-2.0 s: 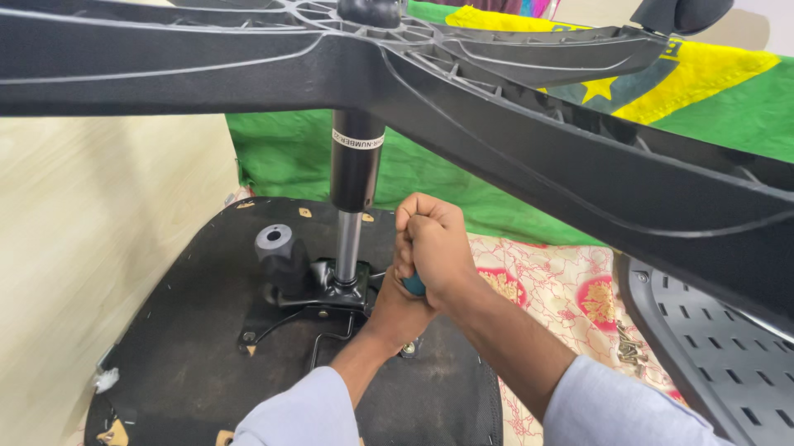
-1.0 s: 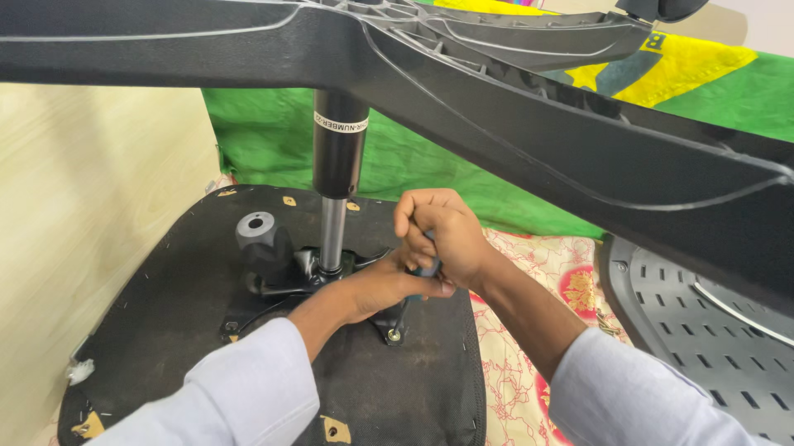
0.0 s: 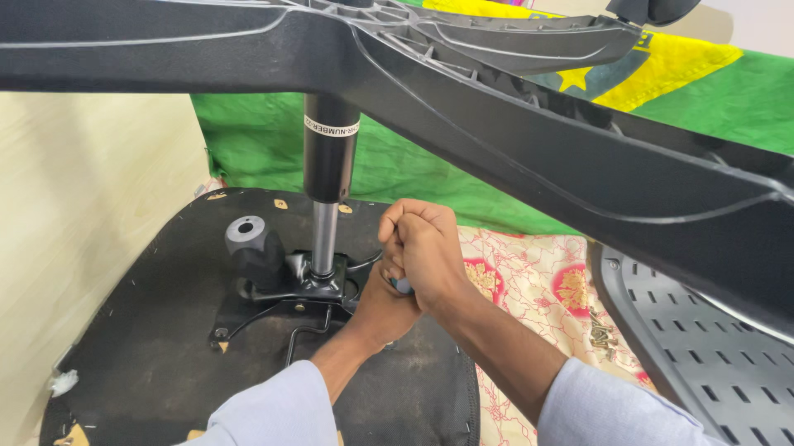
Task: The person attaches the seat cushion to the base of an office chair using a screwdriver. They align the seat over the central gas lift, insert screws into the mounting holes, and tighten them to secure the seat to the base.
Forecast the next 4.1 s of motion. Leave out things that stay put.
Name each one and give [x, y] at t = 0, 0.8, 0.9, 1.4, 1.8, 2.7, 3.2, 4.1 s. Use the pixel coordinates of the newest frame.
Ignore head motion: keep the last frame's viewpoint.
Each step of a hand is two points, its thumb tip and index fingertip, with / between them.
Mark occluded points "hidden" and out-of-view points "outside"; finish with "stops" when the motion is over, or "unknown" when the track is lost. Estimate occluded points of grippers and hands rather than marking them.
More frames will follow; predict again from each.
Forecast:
teal and grey screwdriver: [402, 285] [412, 289] [413, 288] [457, 274] [517, 303] [491, 324] [488, 326] [486, 332]
left hand: [438, 292]/[428, 292] [450, 306]/[438, 291] [451, 306]/[440, 292] [486, 305]/[473, 273] [500, 337]/[485, 340] [492, 355]/[493, 370] [497, 358]/[495, 370] [498, 361]/[494, 367]
right hand: [401, 231]/[387, 239] [410, 229]/[398, 240] [412, 228]/[399, 238] [483, 189]/[469, 205] [568, 224]/[558, 235] [639, 375]/[642, 366] [630, 366]/[632, 357] [655, 324]/[643, 314]

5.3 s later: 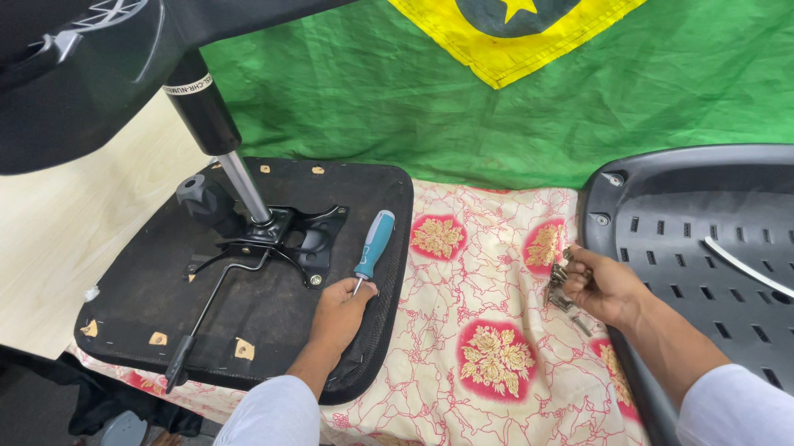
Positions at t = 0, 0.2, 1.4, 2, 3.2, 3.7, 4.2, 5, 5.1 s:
teal and grey screwdriver: [368, 260] [369, 260] [366, 263] [369, 264] [355, 249] [343, 243] [303, 216] [298, 227] [295, 227]
brass-colored mounting screw: [567, 255] [566, 257] [458, 236] [427, 238] [385, 219] [378, 208] [366, 202] [351, 199] [348, 201]
left hand: [373, 286]/[376, 292] [373, 286]/[376, 292] [366, 290]/[367, 303] [367, 289]/[370, 303] [362, 270]/[359, 281] [349, 262]/[340, 273] [309, 238]/[315, 248] [298, 249]/[303, 259] [297, 250]/[302, 258]
right hand: [573, 246]/[575, 254] [573, 252]/[567, 256] [465, 238]/[463, 231] [435, 239]/[435, 230] [390, 216]/[385, 215] [380, 207]/[378, 204] [369, 199]/[367, 198] [355, 194]/[354, 200] [353, 196]/[352, 201]

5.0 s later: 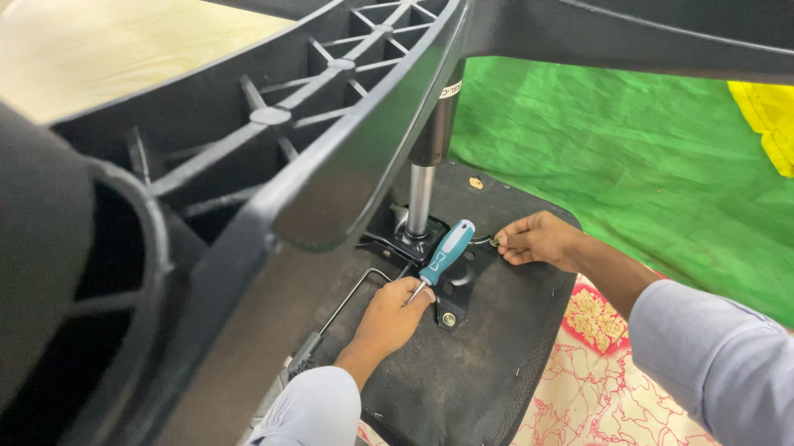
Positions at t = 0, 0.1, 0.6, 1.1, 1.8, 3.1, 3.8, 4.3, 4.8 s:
teal and grey screwdriver: [437, 265] [434, 265] [430, 264] [434, 264] [431, 264] [434, 265] [430, 263] [446, 275] [475, 243]
left hand: [430, 293]/[428, 303] [428, 294]/[428, 302] [425, 294]/[425, 296] [429, 292]/[426, 297] [426, 293]/[424, 300] [429, 294]/[427, 299] [426, 294]/[423, 300] [443, 300]/[444, 310] [457, 260]/[459, 269]
right hand: [503, 240]/[498, 244] [500, 241]/[495, 245] [492, 244]/[487, 245] [487, 248]/[501, 247] [491, 249]/[492, 242] [486, 251]/[499, 252] [487, 248]/[496, 238] [495, 259]/[489, 244] [482, 254]/[489, 245]

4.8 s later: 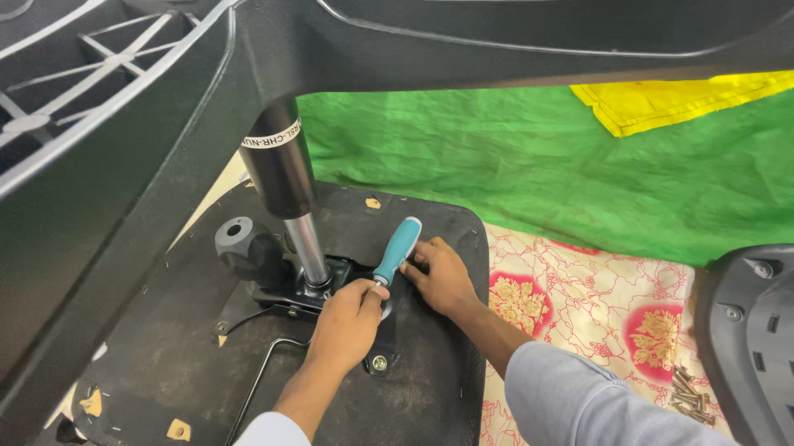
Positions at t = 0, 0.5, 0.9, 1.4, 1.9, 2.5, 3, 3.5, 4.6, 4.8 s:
teal and grey screwdriver: [390, 264] [405, 231] [425, 201] [425, 206] [423, 214] [417, 216] [395, 205] [402, 209] [413, 201] [418, 202]
left hand: [376, 289]/[382, 296] [384, 265]/[392, 269] [398, 283]/[399, 260] [398, 268]/[394, 261] [398, 267]/[394, 259] [398, 266]/[394, 261] [393, 278]/[391, 264] [393, 279]/[393, 261] [401, 271]/[393, 261] [401, 271]/[393, 262]
right hand: [403, 268]/[408, 256] [442, 201]/[419, 204] [424, 165]/[440, 153] [420, 170]/[440, 159] [416, 183]/[445, 165] [408, 204]/[423, 155] [388, 173]/[371, 131] [389, 169]/[383, 138] [408, 185]/[403, 135] [411, 181]/[427, 145]

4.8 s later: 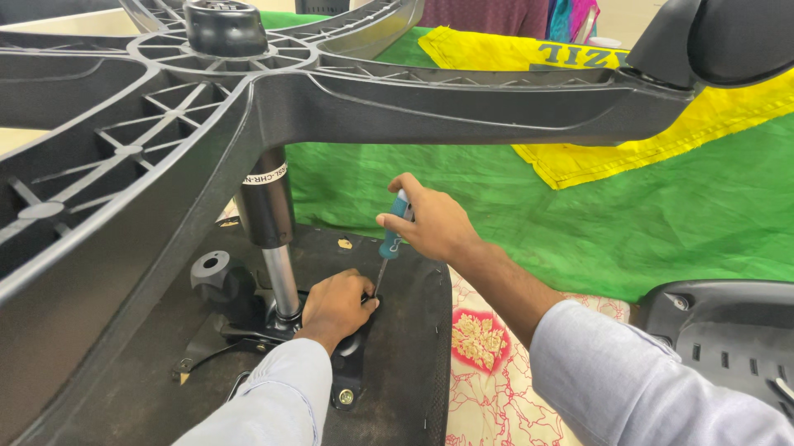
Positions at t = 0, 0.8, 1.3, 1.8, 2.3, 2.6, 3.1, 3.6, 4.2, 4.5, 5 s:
teal and grey screwdriver: [392, 240] [388, 240] [383, 239] [390, 237] [390, 232] [392, 239] [387, 219] [401, 242] [399, 238] [393, 237] [401, 240]
left hand: [375, 304]/[368, 296] [374, 304]/[369, 296] [362, 312]/[370, 289] [399, 265]/[389, 212] [432, 243]/[414, 229] [421, 252]/[408, 234] [419, 230]/[404, 239] [425, 250]/[417, 235] [438, 258]/[420, 243] [433, 254]/[416, 246] [428, 247]/[415, 233]
right hand: [387, 222]/[402, 193] [381, 214]/[389, 192] [370, 212]/[378, 194] [380, 216]/[399, 193] [371, 217]/[410, 214] [382, 221]/[407, 200] [372, 220]/[398, 201] [398, 225]/[426, 222] [407, 227]/[394, 210] [395, 227]/[389, 215] [392, 219]/[410, 205]

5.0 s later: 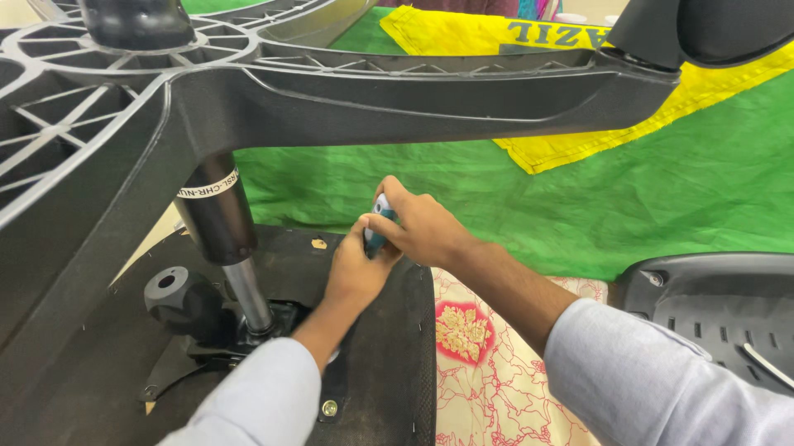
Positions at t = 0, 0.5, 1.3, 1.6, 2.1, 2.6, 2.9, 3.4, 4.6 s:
teal and grey screwdriver: [375, 238] [374, 236] [365, 226] [362, 222] [331, 236] [338, 245] [332, 249] [352, 248] [337, 247]
left hand: [403, 243]/[390, 227] [401, 243]/[392, 251] [403, 231]/[369, 217] [398, 233]/[382, 224] [363, 255]/[352, 238] [362, 274]/[343, 260] [348, 314]/[344, 301] [355, 302]/[343, 297] [338, 311]/[342, 300]
right hand: [363, 217]/[382, 200] [369, 219]/[393, 214] [359, 241]/[359, 213] [339, 236]/[377, 219] [343, 254]/[345, 237] [328, 232]/[311, 179] [315, 235]/[298, 200] [344, 229]/[334, 179] [330, 223]/[307, 200]

